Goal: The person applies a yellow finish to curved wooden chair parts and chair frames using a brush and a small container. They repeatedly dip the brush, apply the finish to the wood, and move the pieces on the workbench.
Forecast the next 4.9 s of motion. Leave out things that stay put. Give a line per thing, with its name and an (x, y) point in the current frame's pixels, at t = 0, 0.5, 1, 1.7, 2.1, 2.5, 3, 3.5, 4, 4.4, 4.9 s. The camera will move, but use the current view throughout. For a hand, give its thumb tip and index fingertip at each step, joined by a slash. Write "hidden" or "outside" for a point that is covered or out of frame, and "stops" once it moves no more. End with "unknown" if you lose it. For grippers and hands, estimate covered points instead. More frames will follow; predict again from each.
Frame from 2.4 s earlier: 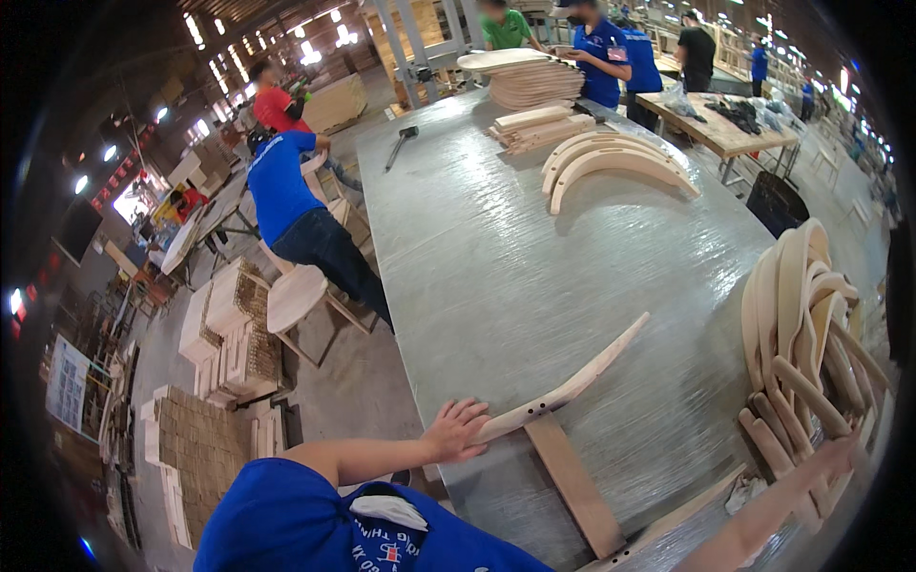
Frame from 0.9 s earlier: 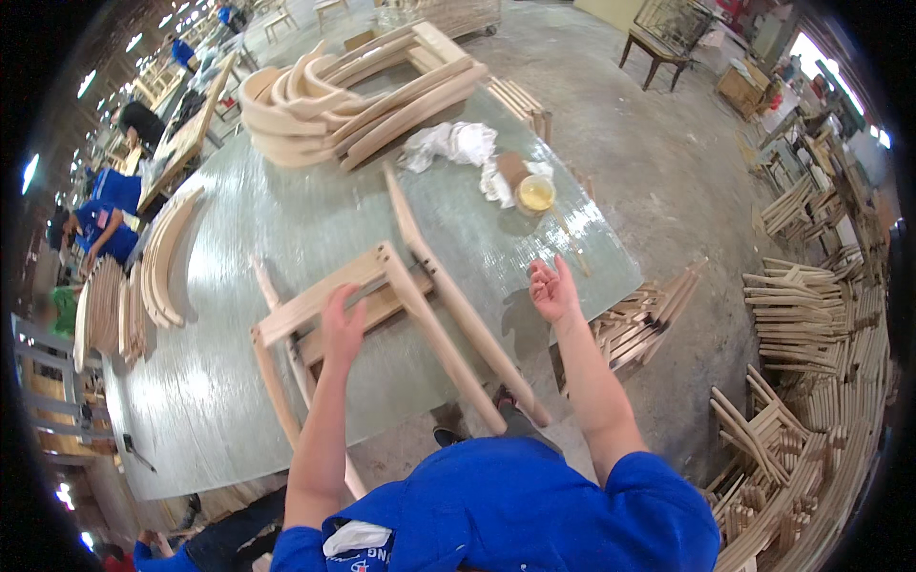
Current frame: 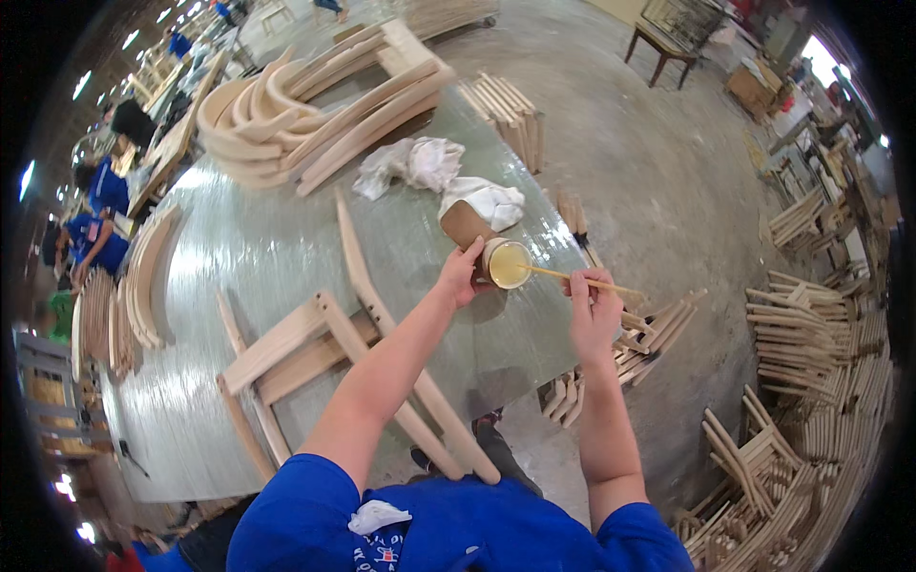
small cup with cardboard tab: (505, 263) (288, 406) (220, 457) (217, 420) (235, 444) (241, 451) (241, 453) (225, 443) (230, 452) (230, 449) (235, 436)
thin wooden brush stick: (577, 279) (283, 395) (216, 430) (200, 364) (190, 372) (183, 377) (184, 386) (168, 401) (186, 392) (188, 381) (249, 331)
left hand: (477, 237)/(484, 242) (275, 387)/(286, 377) (219, 448)/(226, 432) (219, 425)/(229, 410) (238, 450)/(245, 433) (244, 457)/(252, 439) (243, 459)/(251, 442) (227, 448)/(235, 436) (230, 456)/(237, 446) (229, 455)/(238, 443) (230, 437)/(241, 426)
right hand: (575, 275)/(572, 278) (296, 376)/(312, 375) (224, 400)/(232, 403) (211, 345)/(216, 348) (204, 367)/(208, 363) (198, 373)/(201, 368) (197, 379)/(201, 371) (183, 396)/(191, 389) (200, 388)/(205, 380) (202, 370)/(208, 369) (264, 311)/(268, 311)

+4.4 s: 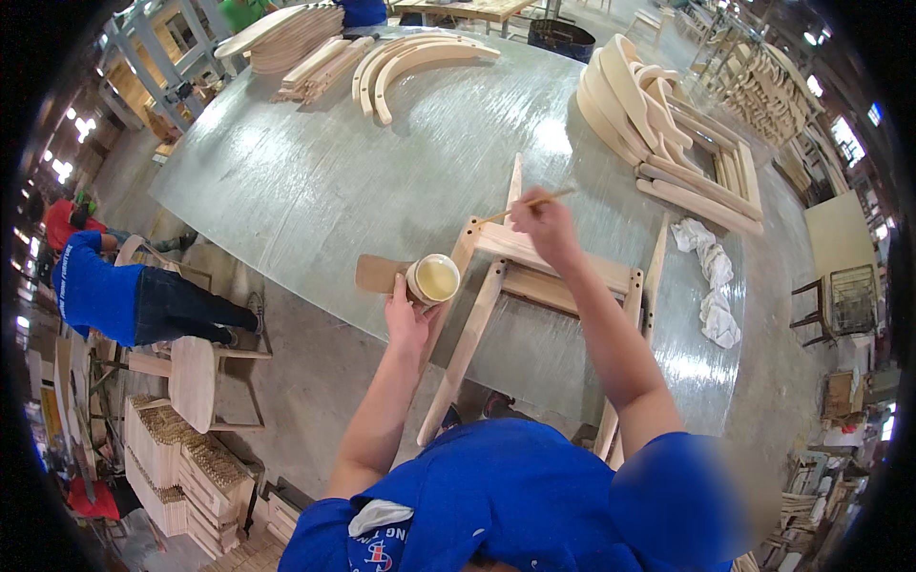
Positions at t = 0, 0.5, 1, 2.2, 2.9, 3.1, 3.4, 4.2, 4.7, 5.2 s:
small cup with cardboard tab: (432, 280) (456, 277) (468, 275) (473, 270) (455, 303) (459, 302) (459, 306) (454, 310) (448, 314) (437, 317)
thin wooden brush stick: (527, 204) (589, 236) (538, 264) (568, 241) (533, 231) (532, 229) (521, 229) (548, 240) (549, 244) (526, 237)
left hand: (398, 277)/(409, 275) (424, 266)/(435, 267) (429, 265)/(438, 258) (440, 266)/(461, 263) (422, 297)/(446, 292) (424, 299)/(448, 294) (425, 302)/(450, 297) (421, 304)/(447, 301) (416, 308)/(441, 306) (405, 312)/(428, 307)
right hand: (522, 207)/(523, 212) (598, 234)/(598, 237) (523, 266)/(529, 272) (563, 236)/(564, 242) (526, 235)/(532, 237) (518, 238)/(524, 239) (513, 236)/(522, 238) (542, 237)/(543, 244) (543, 235)/(539, 238) (531, 230)/(525, 231)

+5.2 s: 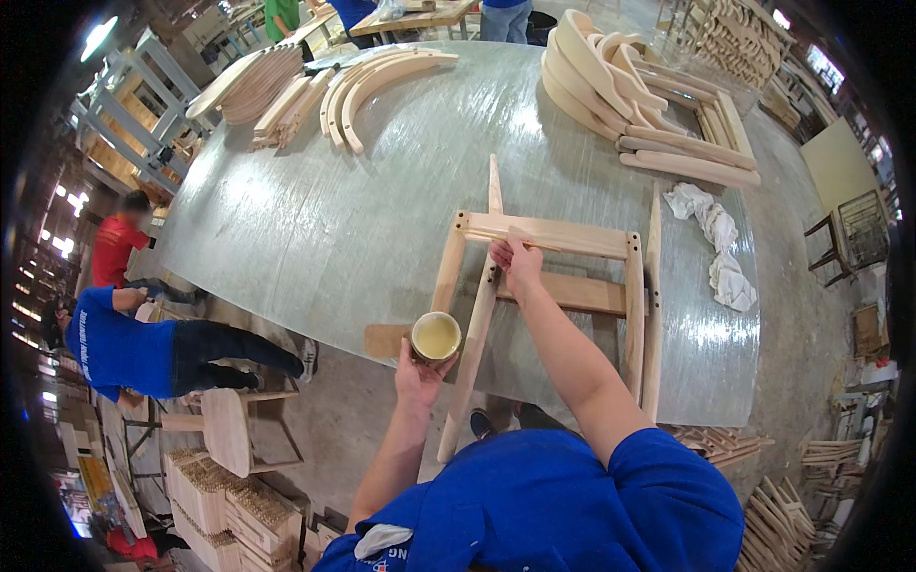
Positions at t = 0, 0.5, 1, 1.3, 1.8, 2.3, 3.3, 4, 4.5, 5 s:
small cup with cardboard tab: (435, 337) (438, 333) (473, 296) (525, 292) (604, 263) (629, 250) (581, 330) (570, 333) (568, 341) (565, 345)
thin wooden brush stick: (508, 240) (512, 231) (543, 282) (609, 287) (672, 280) (680, 266) (660, 220) (651, 209) (655, 208) (672, 245)
left hand: (403, 339)/(425, 329) (404, 335)/(429, 327) (431, 292)/(438, 281) (489, 283)/(496, 275) (573, 253)/(584, 252) (600, 239)/(609, 241) (554, 317)/(570, 317) (544, 324)/(561, 323) (543, 330)/(561, 330) (542, 331)/(559, 333)
right hand: (511, 232)/(506, 234) (513, 228)/(506, 231) (529, 280)/(538, 287) (600, 280)/(601, 291) (677, 277)/(675, 279) (687, 262)/(683, 269) (654, 221)/(660, 223) (646, 211)/(651, 211) (653, 205)/(655, 207) (676, 235)/(672, 240)

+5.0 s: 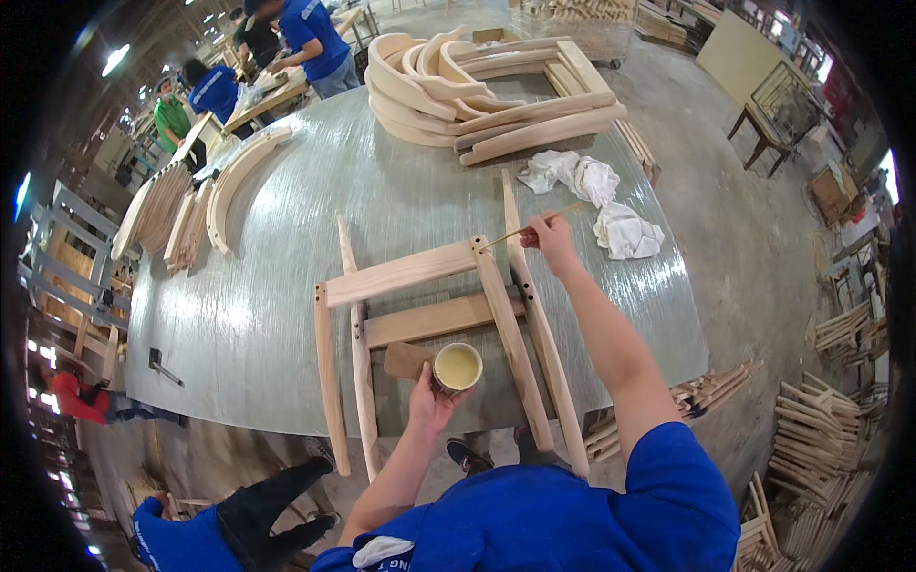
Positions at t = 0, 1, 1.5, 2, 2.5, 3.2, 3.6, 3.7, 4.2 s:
small cup with cardboard tab: (457, 369) (450, 382) (452, 360) (451, 313) (475, 306) (504, 299) (464, 336) (458, 342) (460, 351)
thin wooden brush stick: (531, 227) (512, 220) (546, 245) (520, 289) (549, 302) (589, 278) (564, 271) (557, 270) (542, 267)
left hand: (426, 364)/(448, 359) (421, 375)/(443, 368) (422, 355)/(443, 348) (411, 312)/(419, 304) (433, 306)/(453, 296) (470, 296)/(485, 291) (435, 336)/(446, 330) (429, 343)/(442, 336) (425, 353)/(445, 344)
right hand: (531, 216)/(531, 222) (509, 204)/(512, 208) (543, 232)/(543, 238) (504, 280)/(512, 288) (558, 286)/(557, 284) (592, 267)/(594, 269) (558, 268)/(565, 268) (554, 269)/(560, 268) (536, 263)/(543, 261)

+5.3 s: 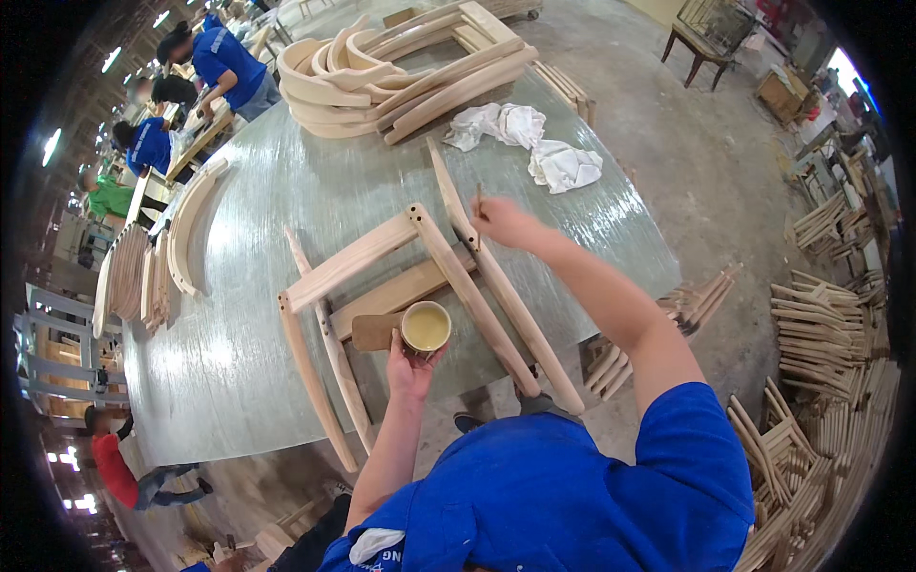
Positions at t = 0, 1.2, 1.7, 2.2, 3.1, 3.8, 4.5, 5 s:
U-shaped wooden chair leg frame: (351, 259) (351, 259) (351, 259) (348, 263) (176, 362) stops
H-shaped wooden chair back frame: (399, 292) (399, 292) (399, 292) (393, 299) (196, 386) stops
small cup with cardboard tab: (424, 327) (495, 239) (582, 186) stops
thin wooden brush stick: (478, 212) (585, 209) (631, 224) (622, 227) stops
H-shaped wooden chair back frame: hidden hidden hidden hidden hidden (628, 356) (704, 378) (676, 380)
left hand: (394, 330)/(413, 319) (462, 237)/(475, 237) (548, 176)/(545, 187) (365, 413)/(338, 406) (350, 496)/(337, 491) (500, 399)/(490, 401) (556, 423)/(549, 415) (525, 425)/(525, 414)
right hand: (474, 216)/(483, 216) (596, 214)/(594, 216) (628, 223)/(622, 220) (530, 396)/(532, 357) (283, 465)/(272, 448) (629, 379)/(637, 368) (715, 371)/(717, 370) unknown

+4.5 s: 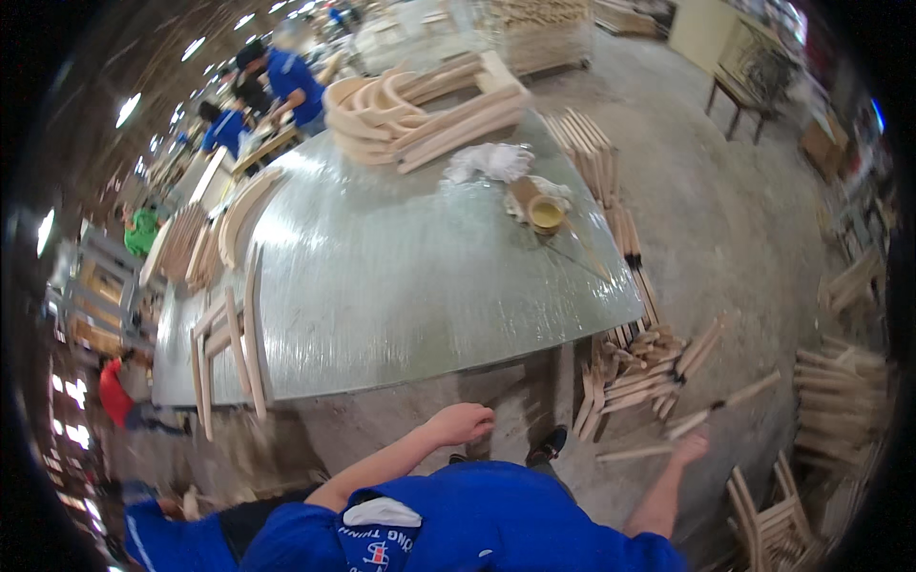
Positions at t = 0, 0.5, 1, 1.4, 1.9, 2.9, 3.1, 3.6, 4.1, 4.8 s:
H-shaped wooden chair back frame: (690, 436) (628, 417) (465, 356) (394, 307) (391, 299) (369, 276) stops
U-shaped wooden chair leg frame: hidden (477, 70) (477, 70) (477, 70) (462, 72) (445, 41) (409, 2) (260, 192) (336, 257) (346, 233)
left hand: (491, 427)/(491, 419) (452, 411)/(457, 404) (365, 393)/(365, 364) (338, 378)/(332, 377) (344, 355)/(326, 345) (324, 311)/(303, 300) (283, 180)/(249, 154) (288, 329)/(285, 307) (313, 378)/(305, 364) (509, 185)/(509, 183)

